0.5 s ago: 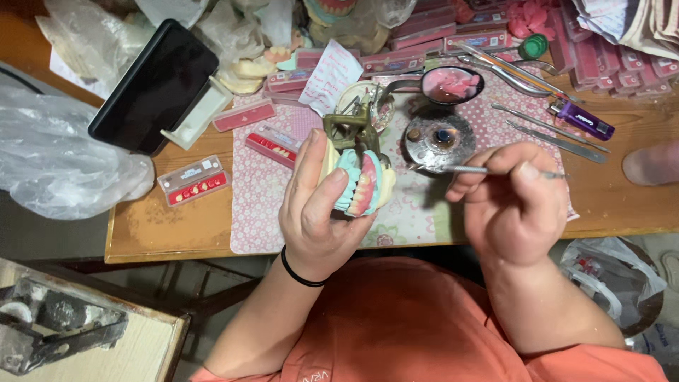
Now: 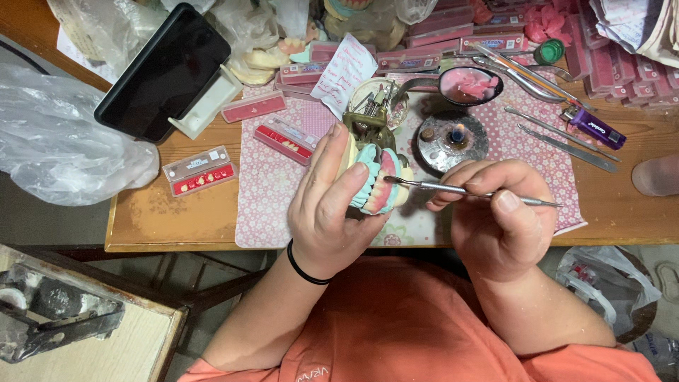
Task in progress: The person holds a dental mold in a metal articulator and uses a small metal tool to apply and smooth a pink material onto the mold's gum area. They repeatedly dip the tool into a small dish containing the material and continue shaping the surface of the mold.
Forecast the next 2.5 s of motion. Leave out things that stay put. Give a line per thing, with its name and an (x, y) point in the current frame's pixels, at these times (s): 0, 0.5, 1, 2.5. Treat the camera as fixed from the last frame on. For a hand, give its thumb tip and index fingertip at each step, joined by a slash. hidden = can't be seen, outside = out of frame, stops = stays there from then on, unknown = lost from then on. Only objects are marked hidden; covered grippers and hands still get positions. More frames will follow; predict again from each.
metal wax carving tool: (472, 192) (474, 191) (549, 153) (482, 181)
left hand: (391, 204)/(358, 177) (391, 204)/(359, 179) (386, 194)/(363, 181) (402, 188)/(386, 196)
right hand: (497, 203)/(473, 195) (498, 205)/(475, 194) (569, 167)/(554, 155) (507, 187)/(482, 181)

